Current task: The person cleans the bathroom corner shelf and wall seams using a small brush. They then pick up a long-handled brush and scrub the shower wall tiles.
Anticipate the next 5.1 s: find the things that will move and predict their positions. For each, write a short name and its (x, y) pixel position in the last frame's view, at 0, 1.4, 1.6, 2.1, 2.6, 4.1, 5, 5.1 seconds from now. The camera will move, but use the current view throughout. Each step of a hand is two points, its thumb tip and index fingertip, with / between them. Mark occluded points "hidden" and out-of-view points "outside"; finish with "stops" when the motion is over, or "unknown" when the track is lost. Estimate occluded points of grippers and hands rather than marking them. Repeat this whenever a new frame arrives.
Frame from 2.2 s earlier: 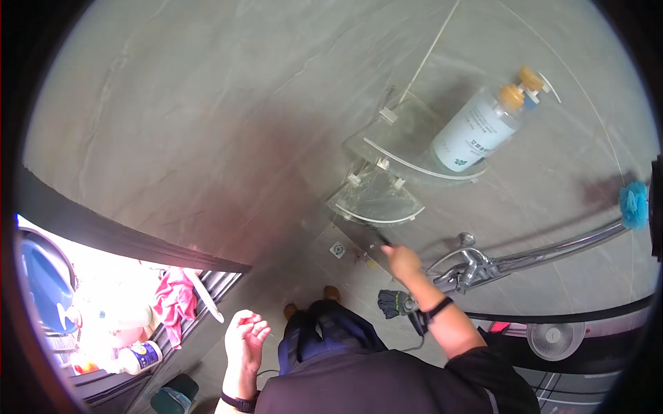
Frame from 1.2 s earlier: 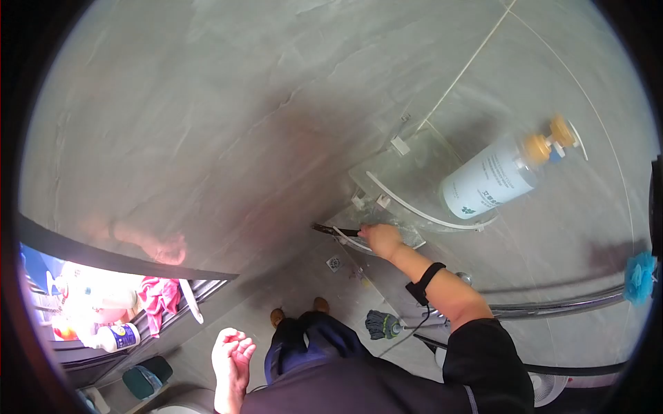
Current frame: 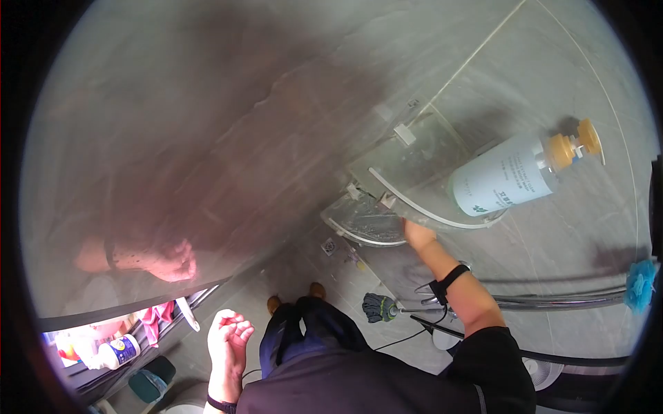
small black brush: (387, 215) (409, 213) (404, 221) (412, 216) (387, 228) (402, 247) (359, 229) (354, 229)
left hand: (234, 326)/(232, 314) (238, 328)/(237, 317) (238, 330)/(236, 319) (236, 334)/(236, 325) (238, 336)/(237, 325) (251, 325)/(251, 313) (245, 336)/(244, 325) (245, 336)/(244, 325)
right hand: (399, 214)/(404, 209) (408, 226)/(413, 231) (413, 233)/(420, 237) (417, 233)/(424, 239) (400, 237)/(407, 240) (405, 253)/(400, 251) (363, 225)/(359, 232) (358, 233)/(353, 239)

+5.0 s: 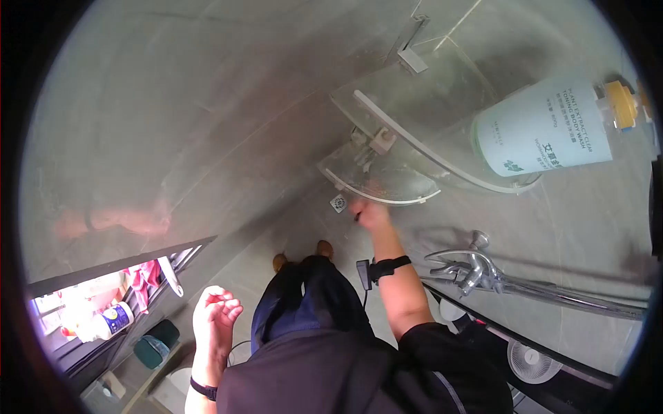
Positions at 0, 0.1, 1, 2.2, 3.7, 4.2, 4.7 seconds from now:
small black brush: (364, 184) (357, 184) (440, 199) (447, 164) (447, 186) (432, 299) (438, 198)
left hand: (222, 305)/(221, 292) (222, 305)/(221, 293) (220, 295)/(220, 281) (232, 291)/(235, 276) (219, 328)/(223, 321) outside/(242, 413) (341, 264)/(347, 262)
right hand: (369, 180)/(363, 188) (362, 188)/(356, 195) (447, 217)/(444, 212) (463, 180)/(467, 180) (472, 227)/(462, 198) (459, 327)/(446, 308) (425, 219)/(436, 211)

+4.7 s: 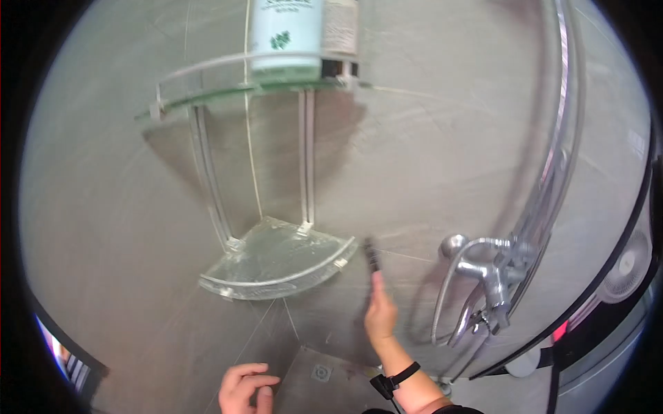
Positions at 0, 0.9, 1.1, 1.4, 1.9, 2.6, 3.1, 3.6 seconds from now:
small black brush: (373, 261) (367, 350) outside outside (396, 230) (451, 213) (417, 204) (374, 159)
left hand: (266, 386)/(272, 381) (203, 385)/(199, 369) (203, 386)/(199, 370) (204, 385)/(202, 372) (206, 391)/(204, 380) (210, 394)/(206, 382) (211, 391)/(206, 381) (214, 388)/(208, 379)
right hand: (380, 295)/(384, 275) (389, 374)/(377, 357) outside outside (405, 275)/(407, 249) (379, 262)/(375, 243) (423, 241)/(428, 217) (411, 191)/(394, 158)

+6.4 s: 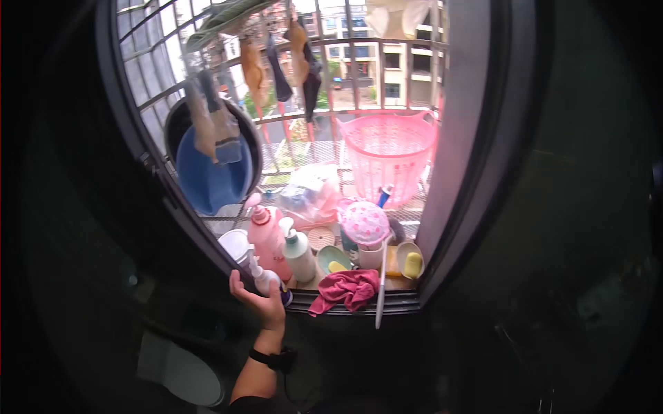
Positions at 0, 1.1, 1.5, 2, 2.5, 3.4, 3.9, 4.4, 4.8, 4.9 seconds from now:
small black brush: hidden (427, 318) (385, 284) hidden hidden hidden hidden hidden hidden hidden
long white-handled brush with grey head: (383, 273) (387, 264) (347, 256) (400, 271) (547, 382) (508, 388) (512, 384) (509, 377) (529, 367) (524, 365)
left hand: (272, 281)/(236, 273) (388, 292)/(382, 305) (327, 349)/(328, 358) (355, 360)/(368, 343) (506, 403)/(504, 397) (481, 393)/(482, 391) (489, 383)/(486, 383) (487, 384)/(483, 386) (504, 375)/(502, 378) (502, 373)/(500, 377)
right hand: (438, 413)/outside (423, 356)/(429, 339) (381, 310)/(390, 295) (405, 364)/(403, 356) outside (498, 387)/(498, 385) outside (511, 379)/(509, 385) (524, 366)/(518, 367) (522, 364)/(516, 365)

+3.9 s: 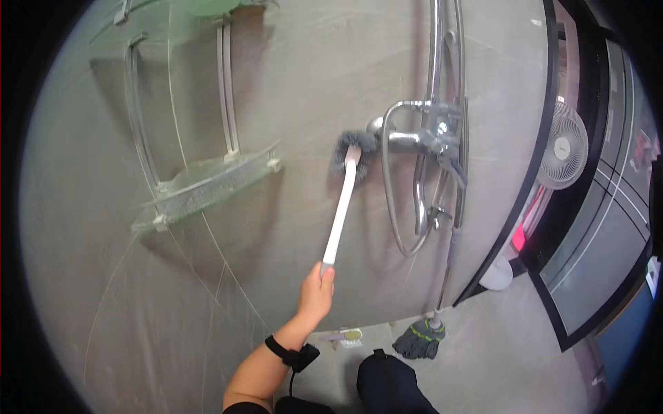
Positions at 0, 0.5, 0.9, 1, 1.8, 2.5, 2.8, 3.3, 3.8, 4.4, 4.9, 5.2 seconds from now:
long white-handled brush with grey head: (341, 212) (320, 216) (305, 161) (299, 178) (350, 208) (305, 274) (343, 217) (309, 251) (298, 311) (332, 290) (312, 306) (393, 289)
left hand: (331, 269)/(330, 277) (331, 272)/(335, 282) (315, 233)/(325, 242) (312, 241)/(322, 247) (345, 266)/(350, 276) (330, 310)/(336, 310) (345, 272)/(352, 274) (338, 296)/(345, 301) (331, 333)/(338, 330) (344, 326)/(352, 329) (339, 335)/(340, 333) (376, 320)/(372, 323)
right hand: (579, 361)/(584, 356) (322, 204)/(341, 215) (303, 181)/(303, 198) (297, 189)/(300, 205) (346, 216)/(342, 232) (304, 282)/(308, 285) (339, 226)/(339, 242) (311, 262)/(313, 267) (304, 316)/(307, 316) (331, 298)/(332, 304) (314, 310)/(316, 316) (389, 291)/(385, 300)

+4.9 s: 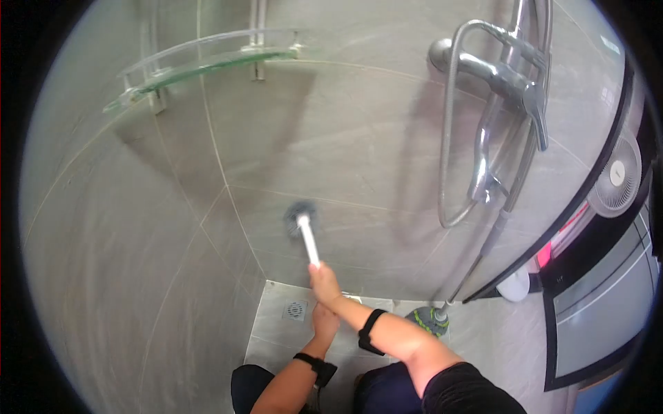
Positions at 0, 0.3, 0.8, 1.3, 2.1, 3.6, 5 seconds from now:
long white-handled brush with grey head: (314, 259) (416, 264) (425, 264) (376, 227) (299, 288) (253, 308) (261, 314)
left hand: (335, 302)/(338, 299) (383, 295)/(377, 298) (385, 295)/(384, 294) (377, 272)/(373, 262) (327, 306)/(335, 304) (281, 337)/(283, 338) (273, 345)/(273, 347)
right hand: (315, 265)/(315, 273) (408, 265)/(400, 274) (415, 265)/(408, 273) (365, 234)/(366, 236) (303, 292)/(306, 295) (258, 310)/(260, 316) (259, 317)/(259, 324)

